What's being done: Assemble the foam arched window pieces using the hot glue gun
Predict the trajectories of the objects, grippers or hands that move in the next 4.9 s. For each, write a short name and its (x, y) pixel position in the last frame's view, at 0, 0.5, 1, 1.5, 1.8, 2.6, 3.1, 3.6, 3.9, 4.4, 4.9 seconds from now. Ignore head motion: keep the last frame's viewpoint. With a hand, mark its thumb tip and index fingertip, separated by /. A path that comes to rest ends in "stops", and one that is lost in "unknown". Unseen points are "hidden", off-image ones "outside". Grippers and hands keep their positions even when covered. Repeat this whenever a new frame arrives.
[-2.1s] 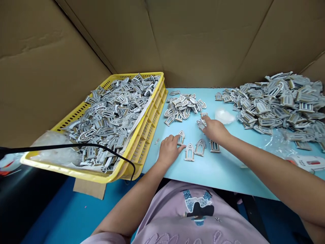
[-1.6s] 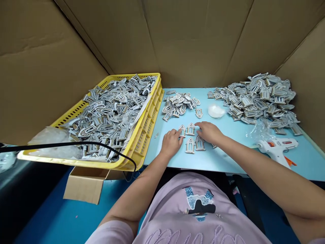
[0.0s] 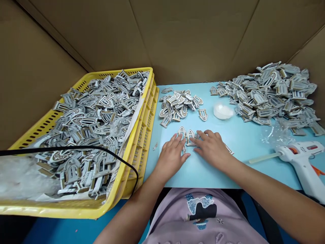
foam arched window piece: (203, 115) (203, 115) (207, 125) (210, 128) (212, 130) stops
foam arched window piece: (182, 150) (183, 154) (184, 157) (185, 156) (185, 157) (186, 157) (185, 158) (183, 155) stops
foam arched window piece: (229, 150) (229, 150) (229, 150) (229, 150) (229, 150) (225, 150) (205, 153) (194, 155) stops
foam arched window piece: hidden hidden hidden hidden hidden hidden hidden hidden hidden (192, 103) (208, 150)
left hand: (187, 155)/(186, 141) (189, 162)/(187, 147) (187, 171)/(190, 160) (191, 165)/(194, 156) (207, 159)/(207, 144) (197, 166)/(194, 149) (187, 168)/(187, 160) (184, 167)/(185, 159) (185, 171)/(186, 162) (183, 171)/(187, 163) (198, 158)/(196, 143)
right hand: (197, 147)/(192, 139) (198, 135)/(196, 126) (208, 130)/(206, 123) unknown

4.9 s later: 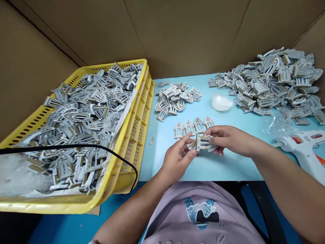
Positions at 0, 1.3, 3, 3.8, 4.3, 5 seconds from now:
foam arched window piece: (205, 142) (210, 156) (213, 145) stops
stack of translucent sheets: hidden hidden hidden (216, 103) (176, 138) hidden
left hand: (195, 150)/(192, 135) (213, 178)/(204, 148) (182, 157)/(186, 147) (186, 150)/(187, 136) (179, 136)/(189, 137) (171, 150)/(176, 143)
right hand: (209, 139)/(203, 138) (215, 156)/(213, 149) unknown

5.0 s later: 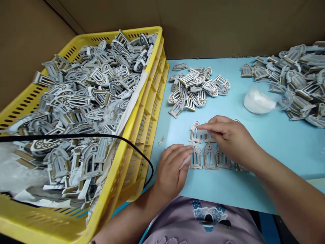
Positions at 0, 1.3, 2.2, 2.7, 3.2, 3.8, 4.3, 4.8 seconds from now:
left hand: (187, 161)/(195, 153) (194, 163)/(200, 158) (195, 162)/(201, 156) stops
right hand: (210, 128)/(197, 127) (199, 131)/(193, 131) (200, 129)/(194, 132) (197, 127)/(188, 124) (197, 129)/(189, 127) (202, 139)/(192, 134) (208, 146)/(199, 135) (206, 142)/(198, 137)

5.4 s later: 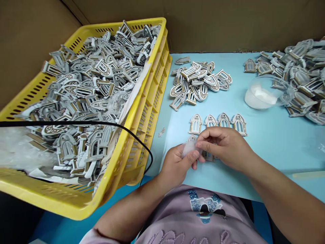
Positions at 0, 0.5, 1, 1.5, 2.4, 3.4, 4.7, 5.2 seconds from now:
stack of translucent sheets: (189, 148) (185, 147) (195, 181) (195, 180) (190, 179) (211, 183) (199, 176) (207, 162)
translucent arched sheet: hidden (201, 144) (193, 148) stops
left hand: (200, 150)/(202, 160) (191, 146)/(197, 145) (193, 179)/(199, 174) (191, 179)/(198, 173) (191, 177)/(197, 173) (208, 181)/(218, 175) (211, 177)/(217, 176) (229, 178)/(223, 171)
right hand: (194, 145)/(197, 148) (211, 143)/(199, 141) (197, 145)/(187, 139) (194, 147)/(189, 145) (196, 144)/(195, 143) (217, 148)/(215, 151) (216, 154)/(208, 143) (210, 161)/(215, 157)

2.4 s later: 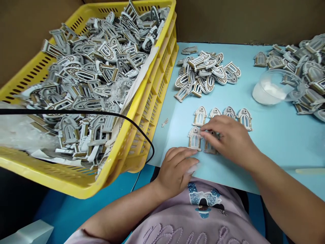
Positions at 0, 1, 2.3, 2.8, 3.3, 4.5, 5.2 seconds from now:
stack of translucent sheets: (192, 169) (214, 174) (202, 166) (212, 152) (218, 135) (218, 148) (218, 143)
translucent arched sheet: hidden hidden hidden hidden (233, 115) (214, 123) (214, 121)
left hand: (194, 167)/(200, 163) (211, 172)/(222, 166) (215, 167)/(221, 167) (235, 167)/(228, 162) (216, 137)/(223, 129) (208, 147)/(219, 139) (213, 144)/(223, 137)
right hand: (201, 135)/(200, 135) (223, 139)/(220, 142) (222, 145)/(214, 133) (215, 152)/(220, 148) (241, 111)/(233, 102) (219, 119)/(215, 116) (219, 121)/(215, 118)

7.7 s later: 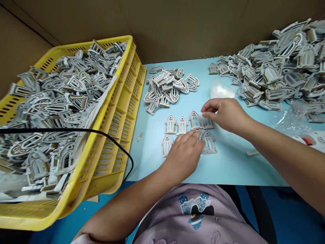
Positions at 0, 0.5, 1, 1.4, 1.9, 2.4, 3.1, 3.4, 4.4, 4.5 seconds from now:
stack of translucent sheets: hidden hidden hidden hidden (197, 124) hidden hidden hidden (212, 154) (215, 176)
translucent arched sheet: (203, 119) (195, 122) stops
left hand: (196, 148)/(204, 144) (195, 144)/(199, 142) (191, 144)/(197, 142) (195, 135)/(199, 136) (203, 119)/(207, 132) (208, 143)/(210, 141) (209, 143)/(209, 141) (209, 143)/(209, 140) (213, 153)/(215, 154) (213, 172)/(217, 167)
right hand: (204, 114)/(202, 114) (196, 116)/(193, 118) (194, 120)/(191, 121) (195, 116)/(193, 118) (203, 116)/(200, 116) (218, 114)/(209, 114) (212, 117)/(205, 116) (211, 119)/(205, 118) (214, 117)/(209, 117) (214, 128)/(207, 128)

